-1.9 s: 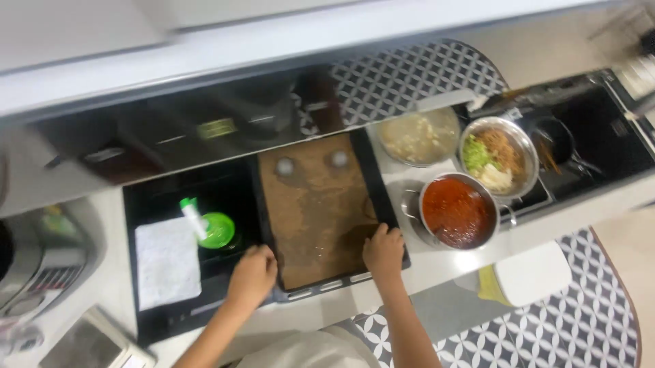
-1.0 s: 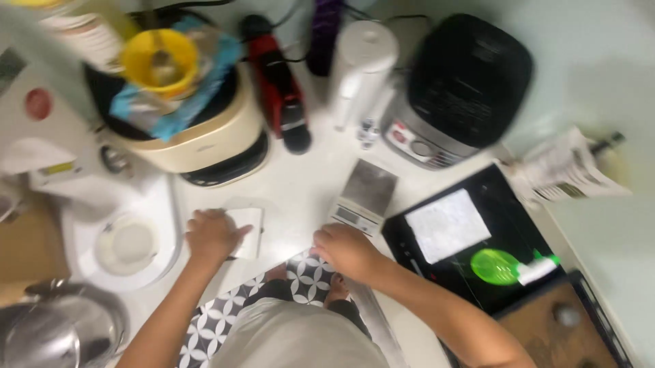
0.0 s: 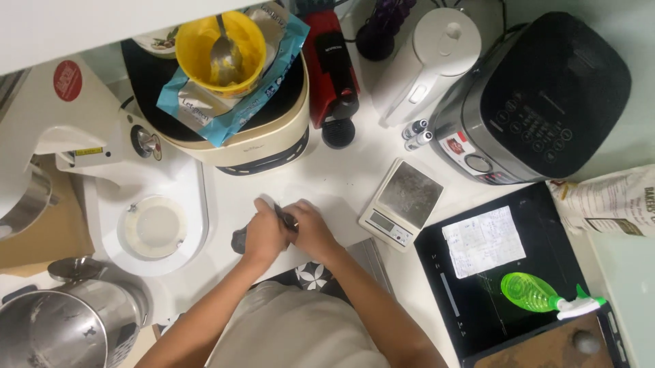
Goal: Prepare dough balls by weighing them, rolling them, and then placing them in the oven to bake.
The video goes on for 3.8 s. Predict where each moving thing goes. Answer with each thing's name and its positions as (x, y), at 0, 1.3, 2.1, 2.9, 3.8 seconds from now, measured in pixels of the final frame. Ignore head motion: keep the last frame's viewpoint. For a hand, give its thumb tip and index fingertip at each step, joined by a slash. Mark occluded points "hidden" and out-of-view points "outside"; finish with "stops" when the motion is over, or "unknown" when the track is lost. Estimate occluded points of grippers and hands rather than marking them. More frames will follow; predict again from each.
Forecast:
white plastic dough scraper: (272, 212) (180, 223) (154, 218) (150, 239) (96, 227)
large dark dough lump: (241, 240) hidden (181, 216) (116, 233) (116, 233)
small dark dough portion: (290, 220) (239, 209) (207, 215) (207, 215) (178, 169)
left hand: (278, 218)/(264, 210) (194, 213)/(184, 208) (167, 223)/(156, 209) (162, 241)/(160, 237) (195, 164)/(205, 155)
right hand: (284, 228)/(282, 212) (251, 212)/(270, 201) (177, 232)/(192, 211) (171, 238)/(172, 227) (223, 197)/(230, 189)

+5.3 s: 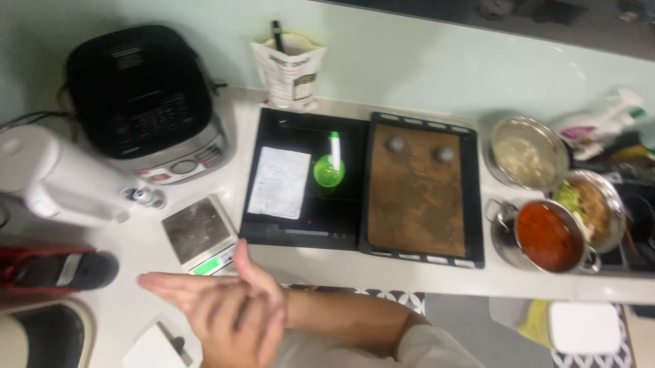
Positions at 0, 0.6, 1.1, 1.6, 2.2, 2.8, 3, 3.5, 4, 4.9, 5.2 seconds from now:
small dark dough portion: (243, 312) (225, 328) (202, 324) (238, 349) (246, 337) (246, 315) (204, 298) (227, 329) (204, 313) (197, 309) (206, 313)
left hand: (263, 298)/(246, 287) (242, 300)/(220, 293) (261, 297)/(251, 289) (285, 312)/(278, 306) (289, 305)/(282, 299) (294, 298)/(285, 284) (279, 284)/(266, 269) (287, 301)/(275, 284) (273, 288)/(255, 274) (268, 289)/(255, 277) (278, 292)/(265, 279)
right hand: (259, 219)/(163, 264) (233, 247)/(155, 290) (263, 224)/(170, 261) (257, 229)/(160, 280) (263, 224)/(171, 274) (260, 218)/(172, 273) (266, 212)/(176, 265) (250, 220)/(165, 265) (247, 226)/(162, 271) (255, 224)/(168, 274) (258, 225)/(173, 274)

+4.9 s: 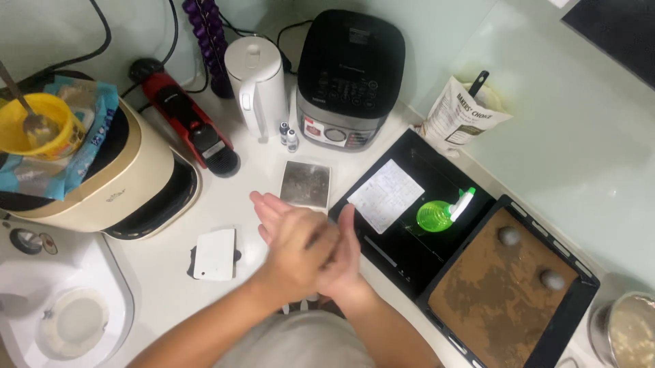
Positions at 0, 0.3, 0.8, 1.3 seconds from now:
small dark dough portion: (315, 240) (318, 247) (342, 275) (303, 266)
left hand: (340, 260)/(339, 244) (344, 268)/(343, 251) (357, 291)/(360, 271) (334, 299)/(334, 283)
right hand: (362, 200)/(273, 197) (368, 202)/(276, 199) (387, 199)/(295, 188) (347, 215)/(258, 209)

